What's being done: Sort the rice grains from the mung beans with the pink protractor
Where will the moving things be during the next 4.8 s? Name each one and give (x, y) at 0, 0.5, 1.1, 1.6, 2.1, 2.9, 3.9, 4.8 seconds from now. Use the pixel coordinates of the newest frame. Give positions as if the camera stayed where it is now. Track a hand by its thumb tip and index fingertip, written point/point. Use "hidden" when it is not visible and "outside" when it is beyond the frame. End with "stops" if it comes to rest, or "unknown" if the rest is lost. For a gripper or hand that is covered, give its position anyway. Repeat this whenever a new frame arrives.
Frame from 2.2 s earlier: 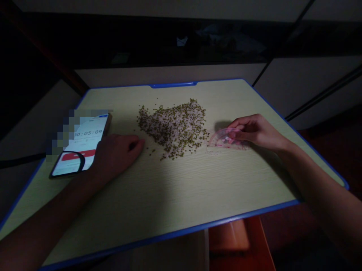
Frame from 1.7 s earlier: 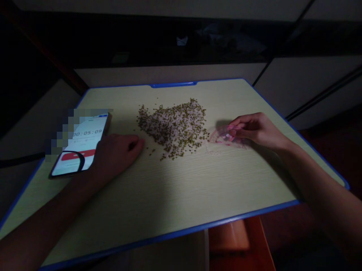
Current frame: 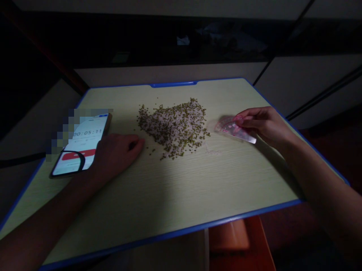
pink transparent protractor: (233, 129) (224, 135) (223, 132) stops
right hand: (234, 124)/(236, 122) (224, 133)/(223, 130) (224, 129)/(225, 127) (224, 129)/(224, 126) stops

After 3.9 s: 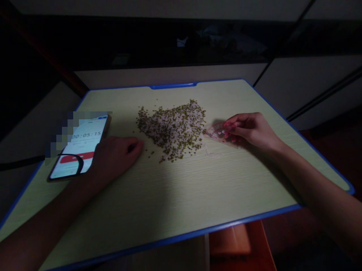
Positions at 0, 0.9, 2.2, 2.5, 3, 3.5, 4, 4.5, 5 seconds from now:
pink transparent protractor: (222, 134) (222, 133) (222, 133) (218, 133) (220, 136) (219, 138) (218, 139) (219, 143) (216, 147)
right hand: (223, 131)/(225, 128) (224, 130)/(223, 127) (224, 129)/(223, 127) (220, 131)/(220, 128) (221, 134)/(220, 132) (221, 134)/(218, 132) (219, 136)/(216, 134) (220, 140)/(216, 138) (217, 144)/(215, 142)

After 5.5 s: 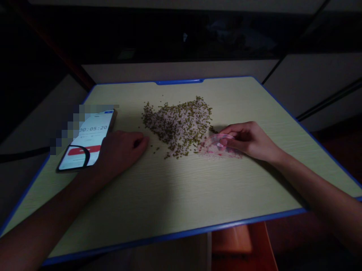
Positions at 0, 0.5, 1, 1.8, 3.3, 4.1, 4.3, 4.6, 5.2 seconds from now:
pink transparent protractor: (218, 147) (208, 153) (202, 171) (265, 174) (209, 141) (223, 127) stops
right hand: (219, 144)/(217, 143) (210, 149)/(205, 149) (204, 166)/(197, 163) (266, 174)/(282, 180) (216, 147)/(229, 144) (225, 121)/(226, 120) (228, 119)/(234, 117) (227, 119)/(230, 116) (230, 121)/(230, 118)

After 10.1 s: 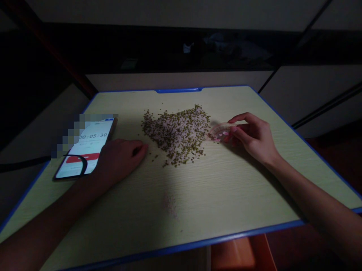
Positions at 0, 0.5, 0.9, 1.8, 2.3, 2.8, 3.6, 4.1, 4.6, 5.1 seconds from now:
pink transparent protractor: (222, 132) (220, 134) (219, 135) (217, 142) (219, 143) (211, 155) (211, 158) (216, 153) (225, 156) (227, 153)
right hand: (228, 128)/(230, 126) (226, 130)/(227, 126) (224, 131)/(226, 127) (226, 139)/(226, 138) (226, 140)/(226, 138) (219, 151)/(219, 150) (217, 154)/(217, 152) (220, 150)/(221, 148) (229, 150)/(230, 149) (231, 150)/(232, 148)

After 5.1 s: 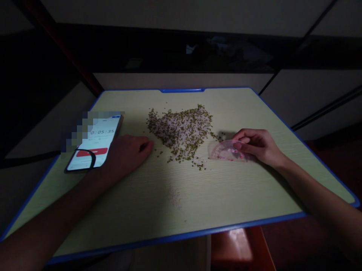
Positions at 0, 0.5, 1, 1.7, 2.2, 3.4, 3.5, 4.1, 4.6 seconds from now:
pink transparent protractor: (228, 151) (227, 148) (222, 151) (223, 159) (222, 158) (228, 166) (231, 173) (205, 189) (232, 171)
right hand: (232, 148)/(233, 146) (228, 144)/(230, 142) (226, 148)/(225, 146) (227, 154)/(226, 152) (227, 154)/(226, 152) (237, 161)/(242, 164) (238, 170)/(246, 171) (212, 190)/(219, 190) (241, 166)/(245, 167)

